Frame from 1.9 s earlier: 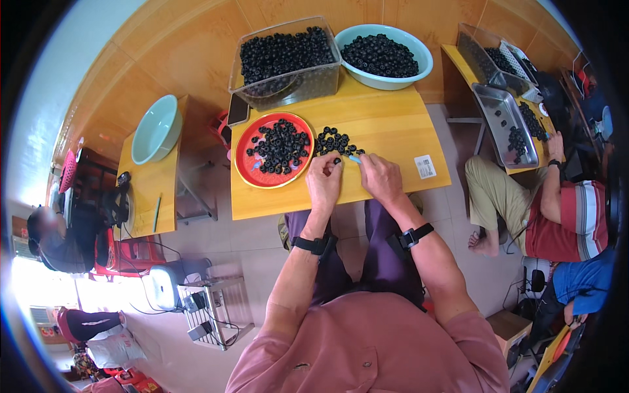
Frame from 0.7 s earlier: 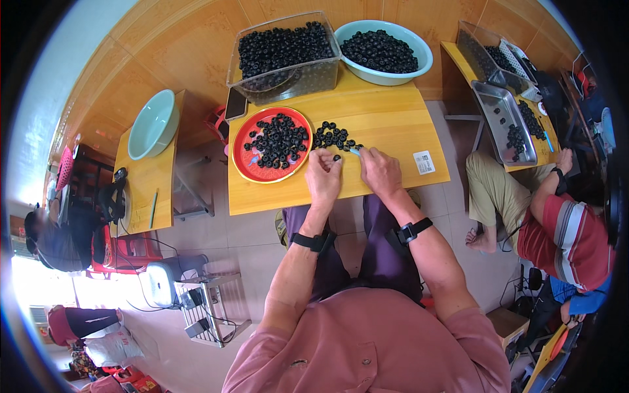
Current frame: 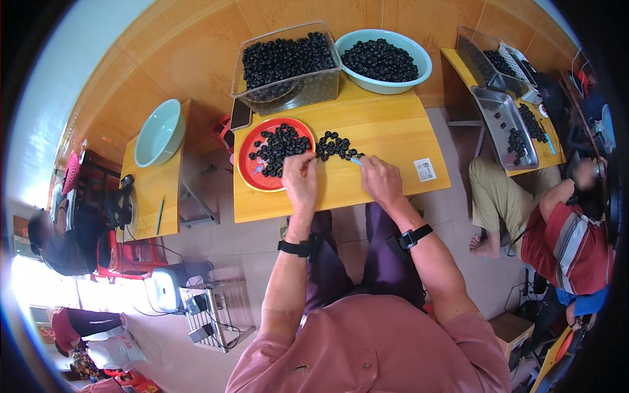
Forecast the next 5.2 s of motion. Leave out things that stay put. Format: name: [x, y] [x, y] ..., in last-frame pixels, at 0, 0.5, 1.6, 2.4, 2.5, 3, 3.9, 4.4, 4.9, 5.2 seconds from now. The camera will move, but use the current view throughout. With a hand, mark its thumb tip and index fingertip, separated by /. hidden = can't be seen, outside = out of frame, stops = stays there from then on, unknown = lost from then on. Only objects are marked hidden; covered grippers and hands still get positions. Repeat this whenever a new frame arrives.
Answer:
small blue-handled knife: [356, 160] [363, 154] [371, 150] [364, 148] [363, 148] [362, 148] [369, 147] [362, 148] [349, 151] [362, 149]
small pile of black plastic rings: [336, 146] [343, 148] [321, 164] [328, 161] stops
black plastic ring: hidden hidden hidden [341, 174] [341, 173] [347, 169] [342, 166] [355, 166] [340, 167] [349, 168]
left hand: [313, 161]/[311, 154] [344, 158]/[340, 139] [365, 174]/[360, 154] [344, 180]/[336, 172] [345, 178]/[338, 170] [349, 175]/[342, 166] [343, 172]/[341, 162] [351, 174]/[351, 164] [345, 173]/[341, 163] [352, 174]/[349, 162]
right hand: [365, 164]/[366, 165] [368, 159]/[370, 158] [373, 153]/[375, 154] [366, 152]/[371, 153] [365, 153]/[370, 154] [366, 153]/[372, 153] [372, 151]/[378, 151] [367, 154]/[369, 153] [359, 161]/[361, 155] [368, 155]/[369, 153]

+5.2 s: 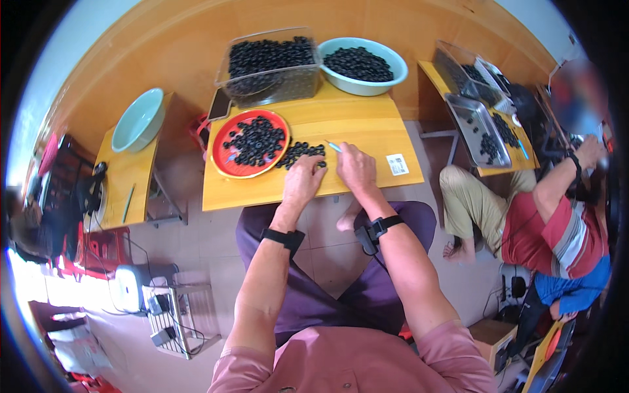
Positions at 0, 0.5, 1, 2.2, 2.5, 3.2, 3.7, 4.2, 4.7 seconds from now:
small blue-handled knife: [335, 146] [341, 149] [334, 151] [326, 164] [326, 163] [329, 156] stops
black plastic ring: hidden hidden hidden hidden hidden hidden hidden [288, 175] [304, 164]
left hand: [324, 170]/[322, 158] [332, 175]/[327, 166] [321, 169]/[319, 161] [318, 166]/[310, 150] [318, 166]/[311, 151] [315, 164]/[311, 155] [273, 153]/[271, 142] [290, 178]/[282, 173] [306, 168]/[302, 159]
right hand: [340, 152]/[342, 150] [345, 153]/[348, 154] [341, 154]/[344, 156] [335, 165]/[334, 161] [335, 165]/[334, 162] [337, 160]/[340, 162] stops

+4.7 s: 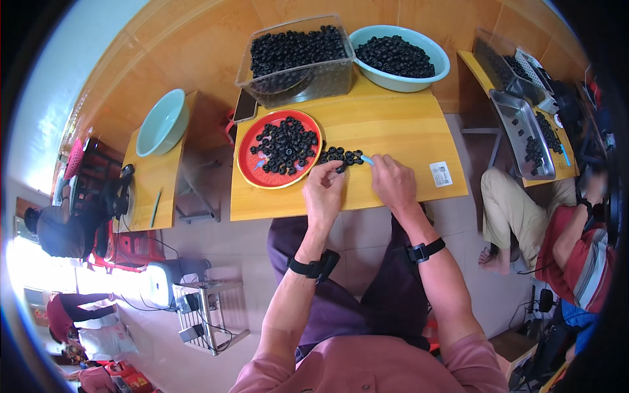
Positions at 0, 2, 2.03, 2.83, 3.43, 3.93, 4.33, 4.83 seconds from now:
small blue-handled knife: [368, 159] [364, 162] [364, 163] [364, 162] [364, 161] [364, 164] [360, 171] [359, 171]
black plastic ring: hidden hidden hidden [331, 181] [328, 181] [344, 167] stops
left hand: [342, 174]/[338, 164] [317, 171]/[316, 161] [323, 175]/[323, 166] [331, 186]/[332, 176] [331, 185]/[330, 177] [349, 170]/[341, 160] stops

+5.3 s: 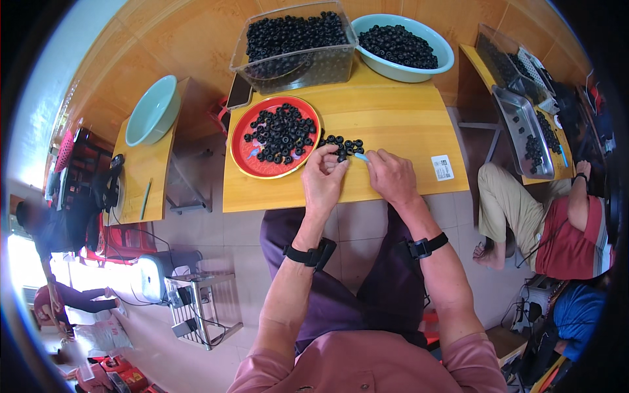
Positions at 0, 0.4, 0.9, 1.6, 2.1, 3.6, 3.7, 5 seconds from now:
small blue-handled knife: [361, 156] [361, 155] [363, 154] [381, 147] [379, 149] [365, 148] [373, 151] [362, 155]
left hand: [346, 163]/[336, 150] [342, 164]/[339, 155] [315, 169]/[308, 179] outside outside [428, 333]/[416, 326] [430, 302]/[414, 300] [334, 183]/[327, 159]
right hand: [370, 160]/[373, 160] [370, 159]/[374, 161] [371, 160]/[375, 162] [384, 150]/[383, 144] [385, 152]/[385, 147] [372, 152]/[376, 150] [377, 154]/[380, 152] [371, 158]/[373, 158]

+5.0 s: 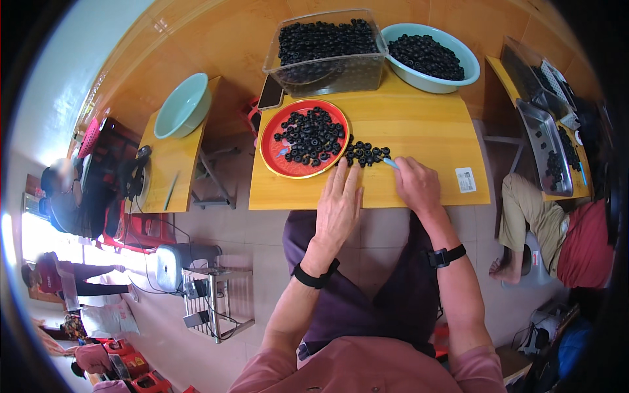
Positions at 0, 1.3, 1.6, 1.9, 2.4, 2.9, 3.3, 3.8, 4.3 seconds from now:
black plastic ring: hidden [356, 177] [365, 178] [368, 166] [371, 168] [372, 167] [371, 168] [359, 170] [368, 164]
left hand: [361, 188]/[355, 164] [357, 181]/[355, 169] [370, 180]/[367, 170] [372, 171]/[368, 161] [373, 172]/[366, 158] [376, 171]/[367, 157] [375, 172]/[369, 158] [362, 175]/[359, 165] [372, 169]/[367, 158]

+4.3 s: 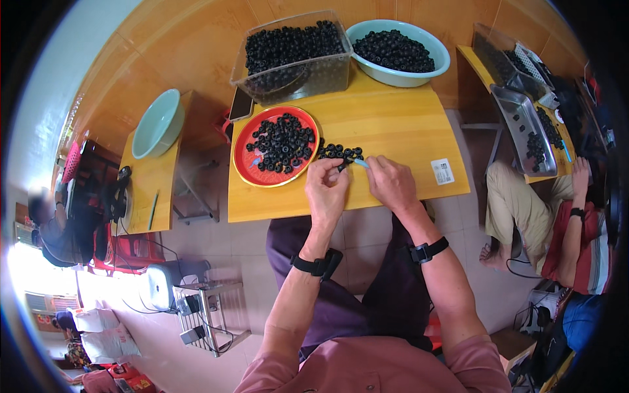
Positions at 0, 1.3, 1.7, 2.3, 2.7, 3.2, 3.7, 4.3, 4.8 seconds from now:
black plastic ring: hidden hidden hidden hidden hidden hidden [330, 176] [342, 167] [344, 167]
left hand: [347, 170]/[340, 160] [350, 172]/[340, 161] [351, 173]/[341, 159] [351, 173]/[341, 160] [333, 171]/[329, 163] [324, 172]/[325, 159] [330, 179]/[330, 169] [348, 170]/[339, 164] [348, 171]/[341, 162]

